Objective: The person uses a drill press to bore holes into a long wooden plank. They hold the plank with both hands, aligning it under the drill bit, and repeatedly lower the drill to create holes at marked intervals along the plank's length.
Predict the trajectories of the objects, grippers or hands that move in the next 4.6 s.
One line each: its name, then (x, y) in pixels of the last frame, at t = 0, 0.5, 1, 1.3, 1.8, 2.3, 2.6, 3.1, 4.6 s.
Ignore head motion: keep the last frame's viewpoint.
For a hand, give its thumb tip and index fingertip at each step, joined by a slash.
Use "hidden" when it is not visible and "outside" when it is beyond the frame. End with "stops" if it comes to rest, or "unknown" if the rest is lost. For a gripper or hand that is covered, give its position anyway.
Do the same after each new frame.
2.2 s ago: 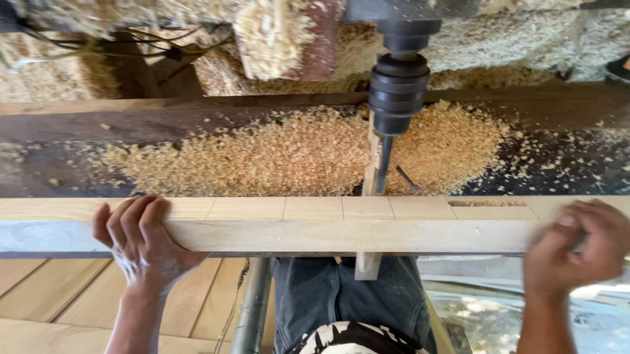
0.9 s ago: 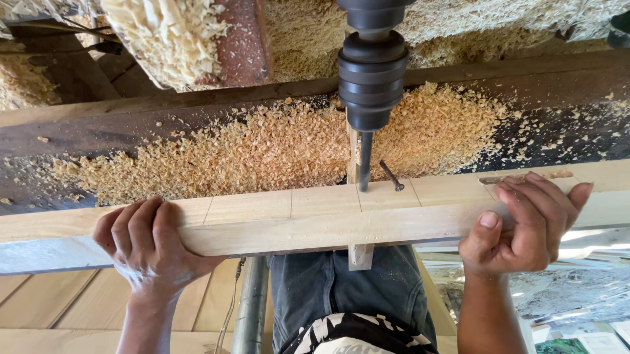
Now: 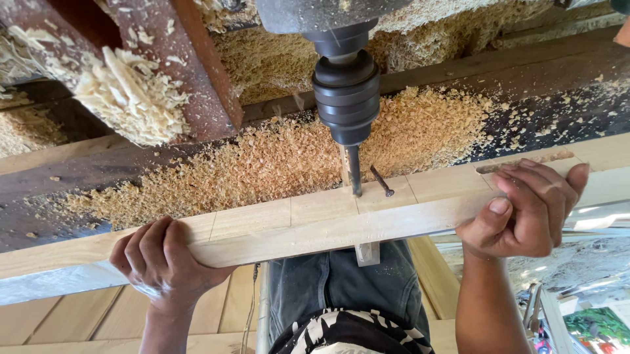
long pale wooden plank: (345, 216) (342, 209) (343, 201) (341, 207) (344, 215) (313, 219) (308, 221) (303, 219) (310, 212)
left hand: (243, 246)/(179, 228) (243, 243)/(173, 221) (231, 241)/(171, 215) (235, 232)/(173, 222) (235, 244)/(176, 230) (214, 245)/(158, 232) (213, 247)/(153, 234) (208, 247)/(147, 232) (202, 233)/(146, 218)
right hand: (502, 199)/(494, 183) (502, 182)/(490, 170) (508, 174)/(499, 162) (505, 180)/(496, 165) (494, 186)/(488, 177) (473, 202)/(471, 184) (473, 199)/(469, 184) (479, 197)/(473, 180) (486, 191)/(484, 177)

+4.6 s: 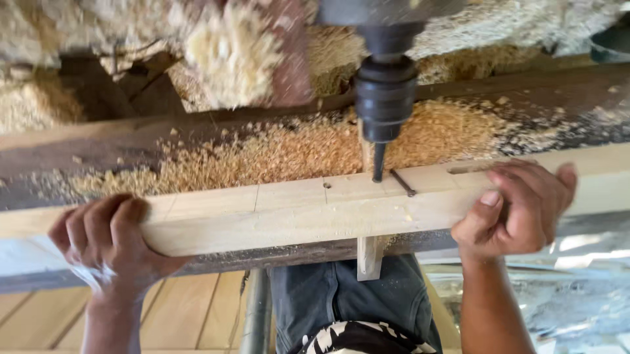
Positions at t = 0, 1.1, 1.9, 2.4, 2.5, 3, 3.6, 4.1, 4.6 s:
long pale wooden plank: (317, 208) (346, 219) (354, 215) (355, 211) (356, 209) (355, 200) (354, 193) (356, 218) (350, 210)
left hand: (197, 230)/(137, 212) (256, 246)/(191, 218) (255, 241)/(190, 218) (255, 242)/(184, 213) (255, 241)/(183, 211) (256, 239)/(180, 207) (246, 235)/(176, 199) (253, 250)/(185, 218) (253, 240)/(187, 214)
right hand: (497, 189)/(491, 177) (486, 210)/(490, 189) (516, 203)/(496, 187) (523, 197)/(502, 182) (524, 195)/(502, 181) (530, 181)/(508, 166) (531, 175)/(508, 163) (513, 200)/(495, 187) (511, 198)/(490, 181)

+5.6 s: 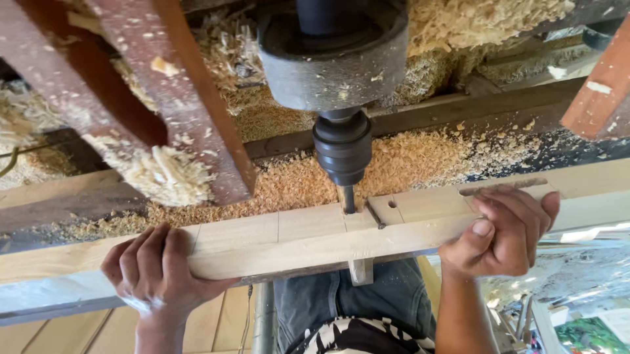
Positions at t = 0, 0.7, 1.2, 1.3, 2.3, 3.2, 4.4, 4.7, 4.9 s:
long pale wooden plank: (337, 233) (333, 242) (330, 240) (330, 238) (328, 235) (325, 224) (331, 230) stops
left hand: (245, 259)/(180, 236) (247, 265)/(183, 248) (242, 264)/(179, 245) (240, 263)/(176, 243) (241, 265)/(174, 242) (241, 258)/(168, 235) (247, 252)/(182, 238) stops
right hand: (488, 220)/(476, 202) (481, 234)/(464, 210) (477, 230)/(462, 208) (477, 229)/(463, 208) (481, 222)/(466, 204) (488, 210)/(472, 190) (477, 214)/(469, 198) stops

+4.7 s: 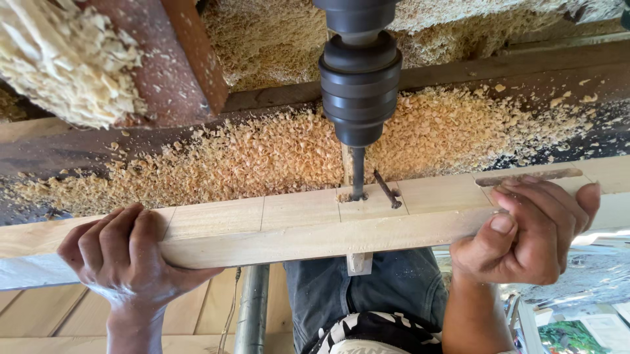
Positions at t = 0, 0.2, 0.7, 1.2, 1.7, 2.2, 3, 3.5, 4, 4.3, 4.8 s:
right hand: (509, 216)/(494, 199) (508, 214)/(494, 197) (508, 208)/(501, 194) (511, 213)/(504, 196) (507, 214)/(499, 201) (511, 204)/(507, 189) (509, 199)/(504, 184) (489, 212)/(484, 200) (493, 221)/(480, 200) (500, 218)/(481, 198) (507, 210)/(487, 195)

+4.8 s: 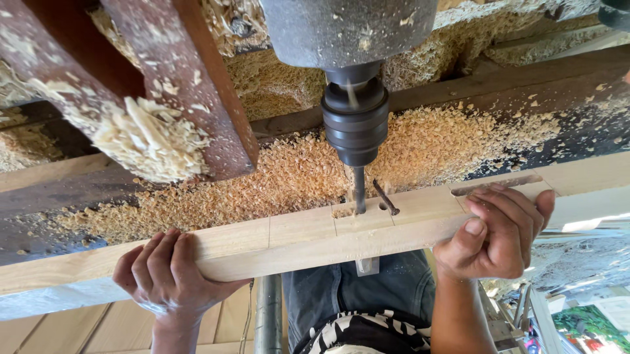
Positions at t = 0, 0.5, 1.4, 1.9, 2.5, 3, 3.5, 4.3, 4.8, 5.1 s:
long pale wooden plank: (327, 236) (324, 235) (330, 232) (325, 238) (322, 236) (321, 236) (321, 227) (310, 225) (322, 238) (320, 231)
left hand: (255, 260)/(189, 240) (253, 259)/(185, 239) (250, 260)/(183, 232) (250, 263)/(186, 241) (246, 262)/(181, 241) (249, 263)/(181, 241) (248, 261)/(179, 237) (236, 262)/(171, 235) (254, 260)/(191, 241) (248, 254)/(186, 238)
right hand: (480, 220)/(467, 205) (478, 217)/(465, 201) (485, 213)/(475, 198) (473, 226)/(459, 209) (476, 220)/(459, 205) (478, 216)/(461, 199) (483, 202)/(465, 189) (458, 204)/(456, 190) (461, 216)/(453, 208) (465, 208)/(457, 200)

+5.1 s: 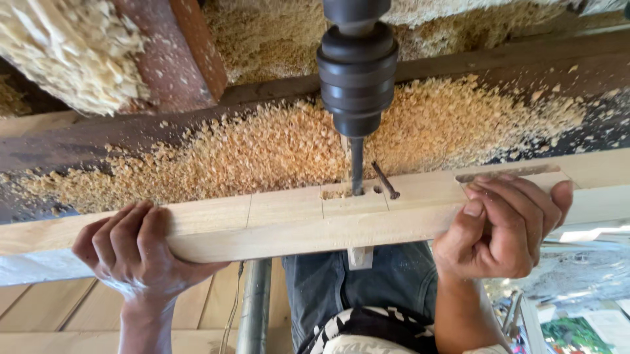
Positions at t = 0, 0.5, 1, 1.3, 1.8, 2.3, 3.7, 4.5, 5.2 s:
right hand: (480, 200)/(470, 193) (485, 193)/(474, 188) (489, 190)/(479, 187) (482, 193)/(473, 191) (483, 186)/(474, 185) (484, 182)/(476, 180) (468, 211)/(460, 204) (471, 199)/(461, 193) (477, 190)/(466, 187)

